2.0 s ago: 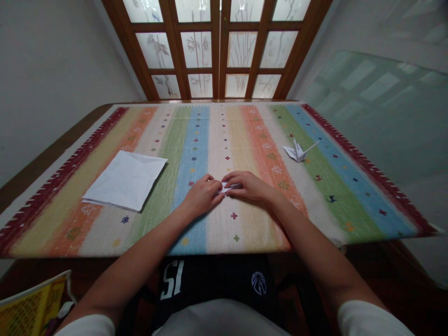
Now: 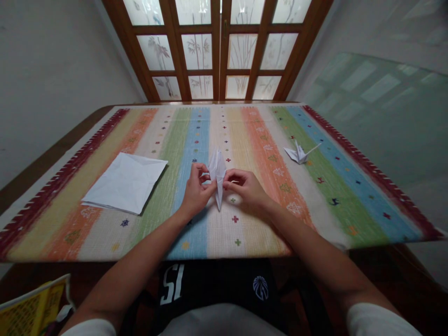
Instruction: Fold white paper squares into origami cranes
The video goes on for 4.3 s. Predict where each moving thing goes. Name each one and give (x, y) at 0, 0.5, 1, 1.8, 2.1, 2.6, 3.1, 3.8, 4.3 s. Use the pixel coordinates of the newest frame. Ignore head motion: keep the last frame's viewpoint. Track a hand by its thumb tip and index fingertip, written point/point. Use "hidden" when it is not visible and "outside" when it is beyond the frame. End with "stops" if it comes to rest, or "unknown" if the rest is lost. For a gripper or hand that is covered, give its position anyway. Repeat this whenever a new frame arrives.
white origami paper crane: (218, 178) (221, 179) (223, 181) (223, 181) (222, 181) (221, 179) (228, 185) (217, 178) (220, 186)
left hand: (218, 180)/(208, 176) (221, 181)/(221, 180) (221, 181)/(217, 181) (221, 186)/(218, 179) (224, 185)/(219, 184) (223, 185)/(212, 177) (223, 185)/(224, 180) (216, 176)/(210, 168) (216, 181)/(220, 180)
right hand: (220, 186)/(224, 186) (220, 181)/(224, 181) (224, 179)/(228, 178) (227, 186)/(222, 180) (226, 184)/(225, 183) (221, 184)/(229, 174) (224, 177)/(235, 181) (226, 185)/(216, 182) (221, 191)/(220, 189)

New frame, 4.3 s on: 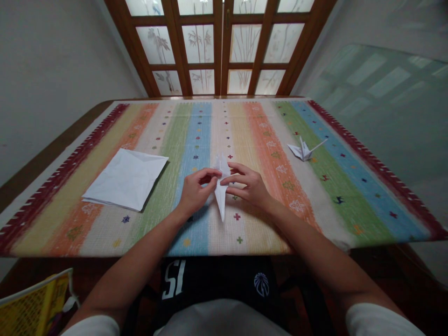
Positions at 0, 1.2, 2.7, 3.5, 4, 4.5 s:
white origami paper crane: (221, 183) (225, 175) (221, 170) (222, 170) (222, 173) (224, 184)
left hand: (218, 178)/(221, 177) (226, 182)/(219, 178) (222, 181)/(223, 179) (223, 182)/(212, 168) (229, 187)/(221, 176) (229, 198)/(226, 186)
right hand: (223, 188)/(221, 186) (221, 180)/(224, 180) (226, 181)/(226, 177) (225, 178)/(230, 169) (224, 182)/(224, 168) (229, 177)/(227, 171)

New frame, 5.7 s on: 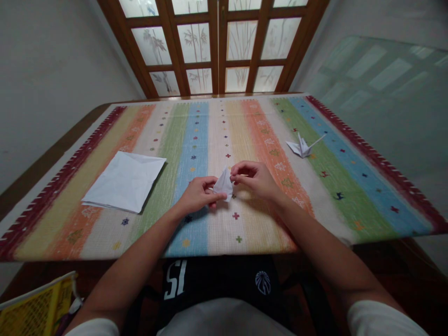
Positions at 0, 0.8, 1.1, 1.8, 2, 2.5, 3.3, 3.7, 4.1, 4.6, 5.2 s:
white origami paper crane: (224, 185) (225, 185) (225, 185) (225, 185) (225, 184) (223, 184) (222, 180) (220, 180) (224, 178) (220, 179) (218, 177)
left hand: (227, 197)/(226, 190) (226, 197)/(225, 192) (228, 197)/(226, 193) (228, 196)/(226, 191) (228, 196)/(224, 190) (230, 196)/(222, 191) (226, 191)/(220, 189) (219, 187)/(217, 185) (223, 180)/(218, 184) (218, 175)/(213, 183) (211, 173)/(206, 169)
right hand: (228, 179)/(233, 177) (229, 178)/(232, 174) (228, 177)/(234, 171) (228, 173)/(242, 173) (228, 171)/(245, 173) (228, 173)/(242, 172) (227, 174)/(238, 168) (221, 180)/(227, 175) stops

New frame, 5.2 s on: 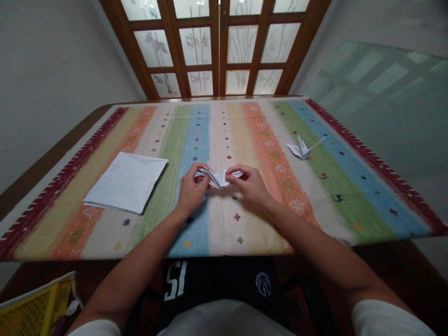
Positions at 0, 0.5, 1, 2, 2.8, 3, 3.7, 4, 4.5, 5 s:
white origami paper crane: (219, 178) (221, 175) (220, 174) (222, 182) (225, 184) (226, 185) (224, 185) (223, 182) (227, 175) (294, 155)
left hand: (212, 174)/(207, 171) (209, 173)/(203, 169) (209, 175)/(206, 171) (220, 186)/(216, 182) (221, 189)/(212, 182) (220, 190)/(212, 183) (218, 182)/(208, 177) (217, 179)/(204, 177) (218, 181)/(209, 173) (213, 180)/(214, 179)
right hand: (224, 178)/(225, 176) (228, 173)/(229, 164) (229, 171)/(232, 168) (230, 183)/(233, 172) (231, 183)/(230, 175) (232, 183)/(230, 175) (233, 182)/(230, 175) (234, 177)/(232, 173) (242, 168)/(239, 162) (297, 142)/(307, 133)

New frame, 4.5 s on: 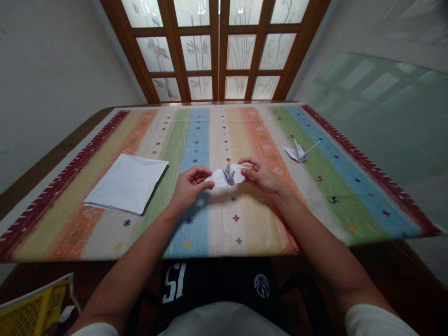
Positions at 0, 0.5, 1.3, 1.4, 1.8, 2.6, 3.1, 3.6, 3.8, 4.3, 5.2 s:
white origami paper crane: (227, 176) (290, 158) (316, 163) stops
creased white paper square: (128, 184) (128, 184) (127, 184) (129, 182) (199, 174) (225, 172) (223, 178) (220, 178) (219, 179) (216, 175) (220, 179)
left hand: (217, 182)/(209, 175) (212, 182)/(214, 181) (157, 175)/(160, 166) (159, 175)/(161, 166) (213, 192)/(215, 188) (200, 172)/(211, 173) (204, 182)/(208, 172) (220, 196)/(220, 189) (219, 197)/(218, 190) (220, 188)/(217, 189) (225, 198)/(220, 190)
right hand: (240, 171)/(238, 164) (294, 146)/(303, 138) (318, 141)/(319, 136) (306, 140)/(303, 139) (248, 177)/(236, 166) (247, 173)/(250, 175) (240, 191)/(235, 182) (240, 202)/(231, 190) (239, 199)/(232, 190) (237, 201)/(233, 190) (232, 184)/(229, 175)

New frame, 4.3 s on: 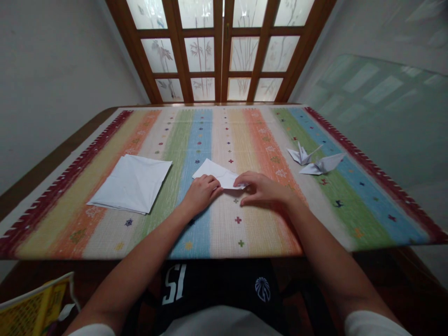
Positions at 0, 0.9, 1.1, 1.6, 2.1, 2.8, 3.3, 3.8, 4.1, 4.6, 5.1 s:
creased white paper square: (219, 176) (223, 180) (226, 182) (220, 173) (220, 176) (226, 178) (229, 184) (233, 189) stops
left hand: (222, 189)/(219, 191) (227, 199)/(223, 191) (227, 199)/(223, 191) (211, 171)/(209, 165) (209, 171)/(197, 153) (221, 186)/(223, 180) (223, 188)/(225, 174) (228, 193)/(233, 177) (228, 193)/(235, 180) (229, 193)/(230, 184) (227, 194)/(230, 186)
right hand: (239, 203)/(235, 192) (234, 186)/(232, 176) (234, 183)/(234, 177) (242, 181)/(236, 175) (235, 188)/(228, 181) (232, 185)/(229, 174) (230, 185)/(227, 180) (231, 181)/(230, 183) (229, 182)/(232, 183) (229, 189)/(230, 183) (233, 184)/(231, 182)

